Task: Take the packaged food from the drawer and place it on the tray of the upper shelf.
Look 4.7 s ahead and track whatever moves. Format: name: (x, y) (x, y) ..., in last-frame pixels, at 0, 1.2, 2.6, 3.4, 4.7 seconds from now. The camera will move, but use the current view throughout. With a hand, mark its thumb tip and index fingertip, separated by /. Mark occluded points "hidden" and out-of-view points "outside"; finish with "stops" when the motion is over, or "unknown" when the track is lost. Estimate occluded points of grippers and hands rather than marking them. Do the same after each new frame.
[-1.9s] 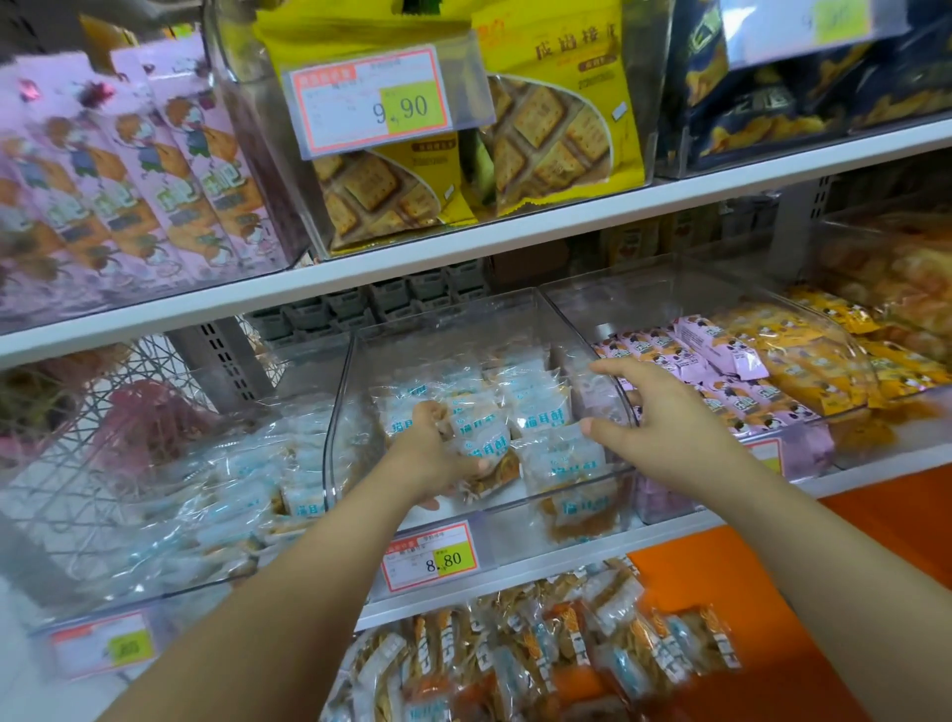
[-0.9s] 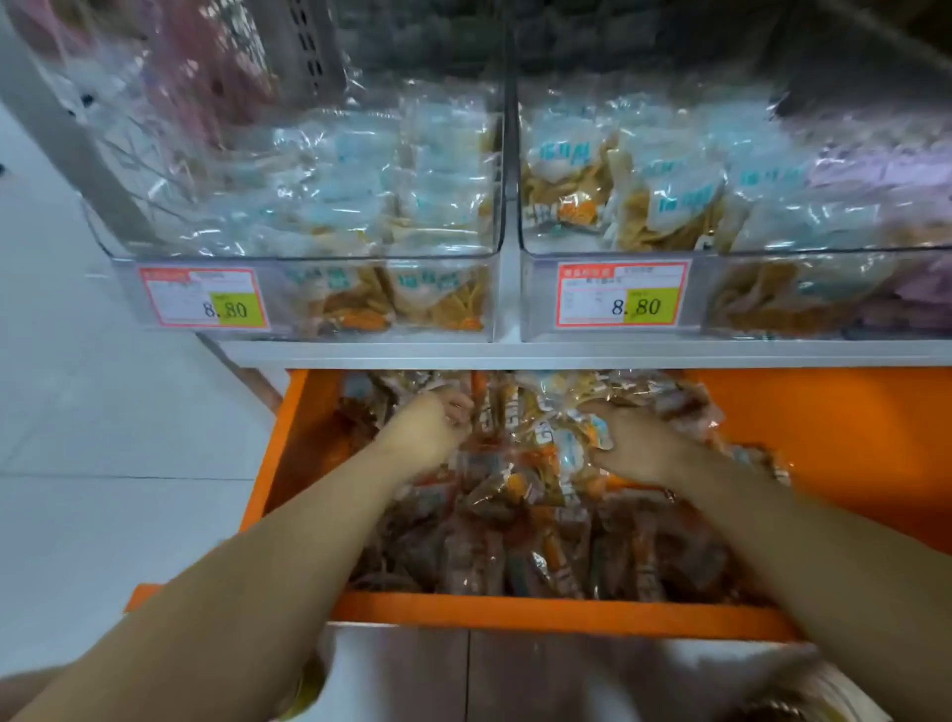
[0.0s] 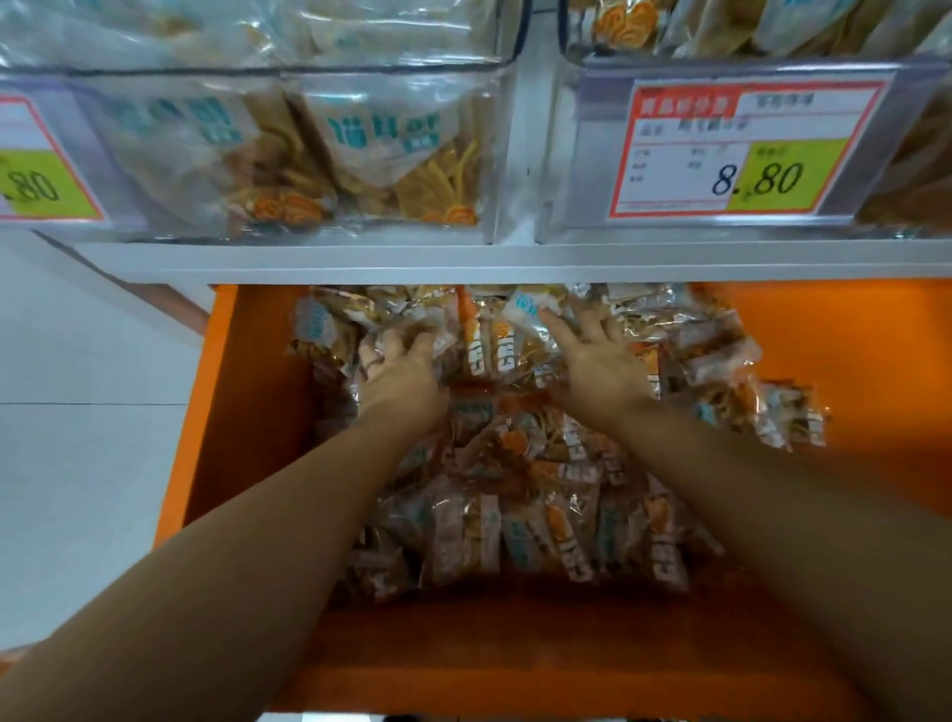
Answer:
clear snack packet with blue label: (535, 325) (536, 349) outside hidden hidden
clear snack packet with blue label: hidden (487, 368) outside outside outside
left hand: (442, 376)/(427, 328) (527, 387)/(488, 341) unknown
right hand: (545, 377)/(543, 296) (524, 386)/(546, 332) unknown

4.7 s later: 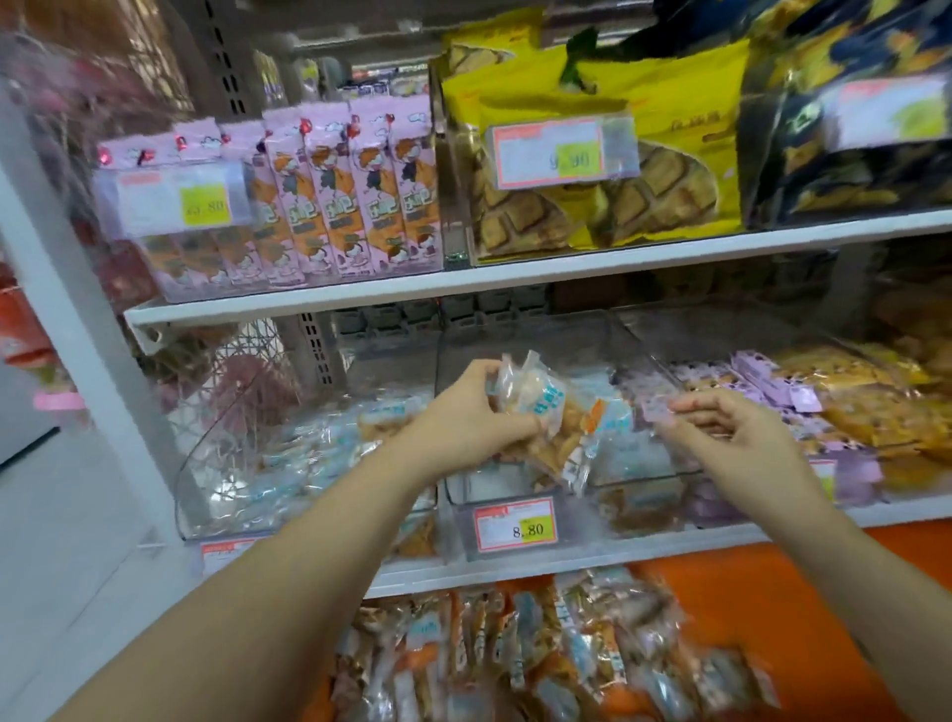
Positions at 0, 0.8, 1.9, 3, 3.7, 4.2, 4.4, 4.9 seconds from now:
clear snack packet with blue label: (553, 417) (549, 448) (563, 475) hidden hidden hidden hidden (532, 458)
clear snack packet with blue label: (387, 427) (387, 427) (387, 427) (387, 427) (360, 422) (408, 401) (459, 398) (500, 425)
left hand: (558, 427)/(517, 376) (537, 443)/(546, 427) (574, 467)/(571, 444) (386, 471)/(409, 450) (280, 459)/(289, 433) (392, 433)/(375, 378) (427, 436)/(417, 377) (442, 472)/(453, 422)
right hand: (659, 422)/(664, 412) (672, 410)/(677, 403) (638, 450)/(626, 444) (470, 475)/(466, 465) (352, 447)/(331, 392) (418, 419)/(403, 338) (476, 407)/(467, 371) (507, 419)/(502, 394)

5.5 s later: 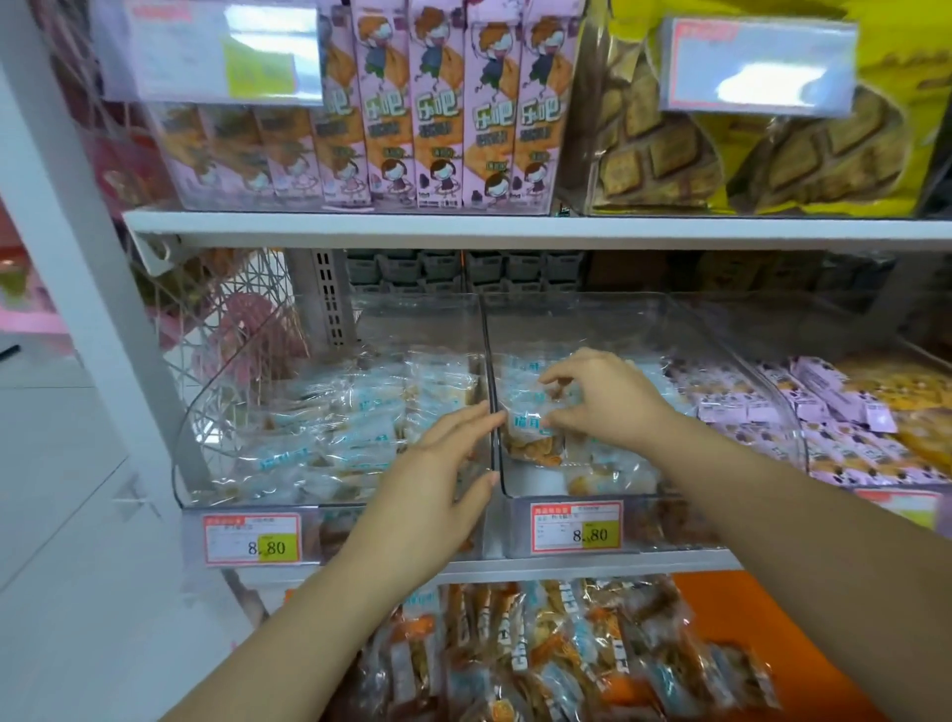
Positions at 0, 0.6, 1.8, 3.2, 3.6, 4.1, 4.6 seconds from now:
bunch of clear snack packets: hidden hidden hidden (577, 705) (617, 707) (426, 402) (390, 419)
clear snack packet with blue label: hidden hidden hidden (509, 675) (517, 693) (287, 364) (250, 368)
clear snack packet with blue label: hidden hidden hidden outside outside (296, 425) (263, 416)
left hand: (497, 466)/(515, 402) (450, 659)/(461, 640) outside/(490, 663) (514, 709)/(512, 637) (502, 701)/(513, 599) (295, 392)/(239, 288) (257, 384)/(199, 310)
right hand: (538, 415)/(536, 375) (581, 671)/(559, 637) (558, 689)/(554, 662) outside/(561, 683) (596, 718)/(605, 639) (392, 422)/(441, 385) (406, 404)/(415, 355)

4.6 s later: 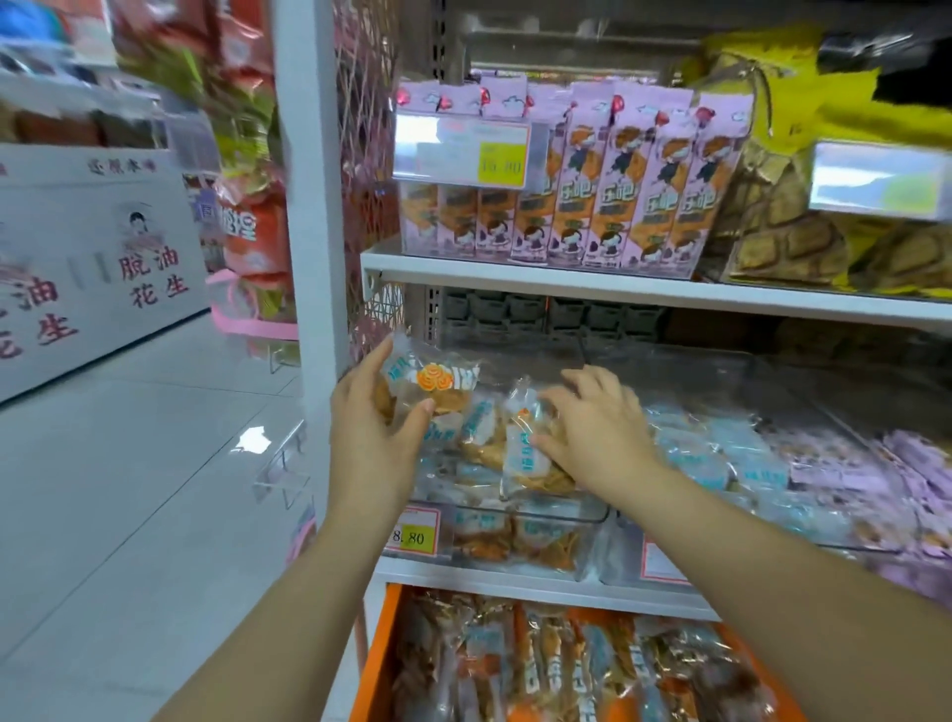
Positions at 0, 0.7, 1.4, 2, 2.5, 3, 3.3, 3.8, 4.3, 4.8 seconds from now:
bunch of clear snack packets: (513, 439) (519, 425) (579, 407) (538, 465) (510, 453) (446, 424) (427, 413) (503, 436) (557, 476) (663, 503)
clear snack packet with blue label: (431, 381) (442, 408) (417, 419) (404, 418) stops
clear snack packet with blue label: (428, 421) hidden hidden hidden hidden hidden hidden hidden (418, 466) (418, 466)
left hand: (426, 394)/(394, 331) (441, 416)/(410, 361) (452, 448)/(454, 392) (491, 413)/(490, 404) (537, 445)/(498, 425) (446, 410)/(424, 396) (433, 406)/(405, 400) (504, 439)/(461, 424) (579, 483)/(526, 470) (704, 565)/(686, 431)
right hand: (531, 427)/(538, 386) (540, 390)/(544, 373) (618, 395)/(627, 378) (571, 429)/(582, 418) (516, 485)/(530, 387) (536, 424)/(535, 363) (521, 451)/(532, 373) (524, 457)/(570, 346) (523, 542)/(597, 408) (659, 574)/(614, 428)

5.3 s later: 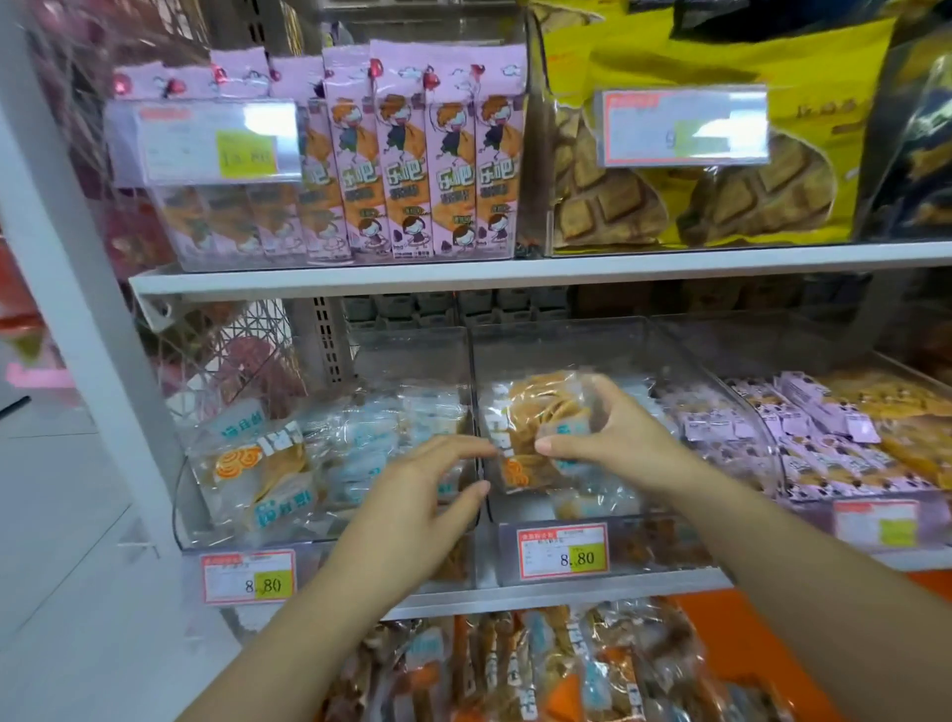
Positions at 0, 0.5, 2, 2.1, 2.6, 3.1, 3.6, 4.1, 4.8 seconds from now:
bunch of clear snack packets: (538, 429) (536, 467) (553, 481) (554, 483) (541, 487) (533, 494) (560, 487) (561, 483) hidden
left hand: (488, 482)/(509, 452) (493, 484)/(513, 466) (525, 482)/(541, 432) (527, 479)/(542, 429) (516, 462)/(525, 458) (540, 468)/(536, 464) (560, 506)/(549, 486) (569, 501)/(555, 487) (280, 491)/(250, 428)
right hand: (533, 451)/(550, 399) (536, 494)/(516, 428) (633, 483)/(605, 493) (629, 483)/(601, 493) (566, 488)/(550, 490) (543, 499)/(530, 509) (602, 505)/(593, 460) (601, 499)/(590, 455) (435, 474)/(432, 461)

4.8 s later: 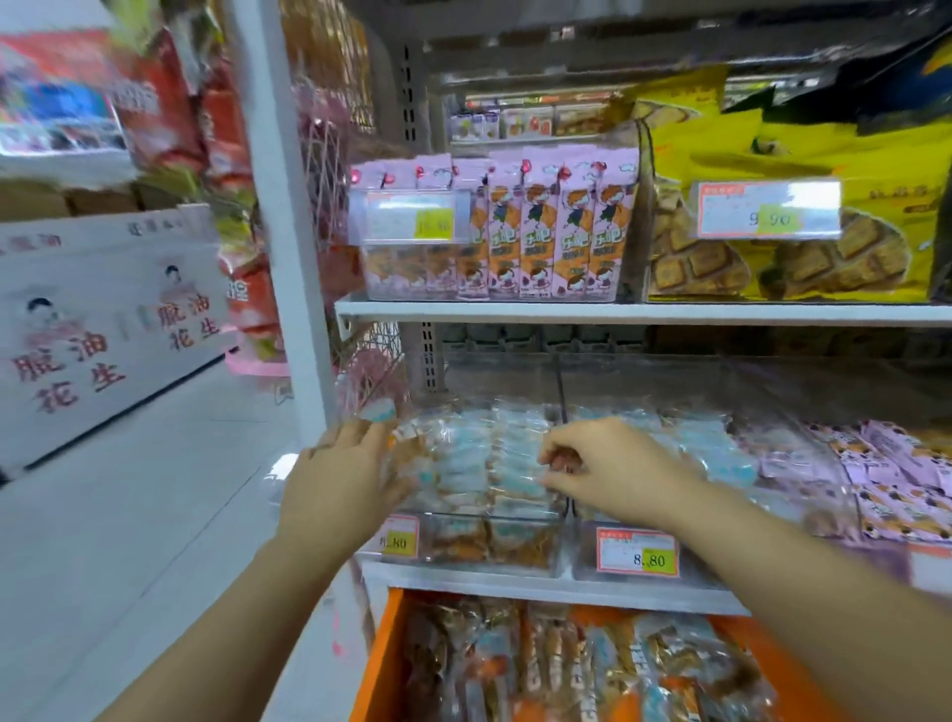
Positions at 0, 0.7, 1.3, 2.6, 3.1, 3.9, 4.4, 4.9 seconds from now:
clear snack packet with blue label: (390, 439) (562, 387) (704, 492) (670, 508) (680, 513) (680, 513) (680, 513) hidden
left hand: (414, 469)/(394, 419) (601, 410)/(557, 358) (622, 489)/(627, 493) (575, 489)/(602, 480) (671, 488)/(679, 461) (702, 509)/(681, 473) (677, 535)/(655, 482) (385, 461)/(397, 440)
right hand: (536, 468)/(532, 459) (596, 403)/(586, 395) (718, 493)/(702, 456) (690, 551)/(664, 524) (783, 499)/(745, 467) (761, 496)/(723, 468) (706, 557)/(684, 508) (460, 475)/(446, 444)

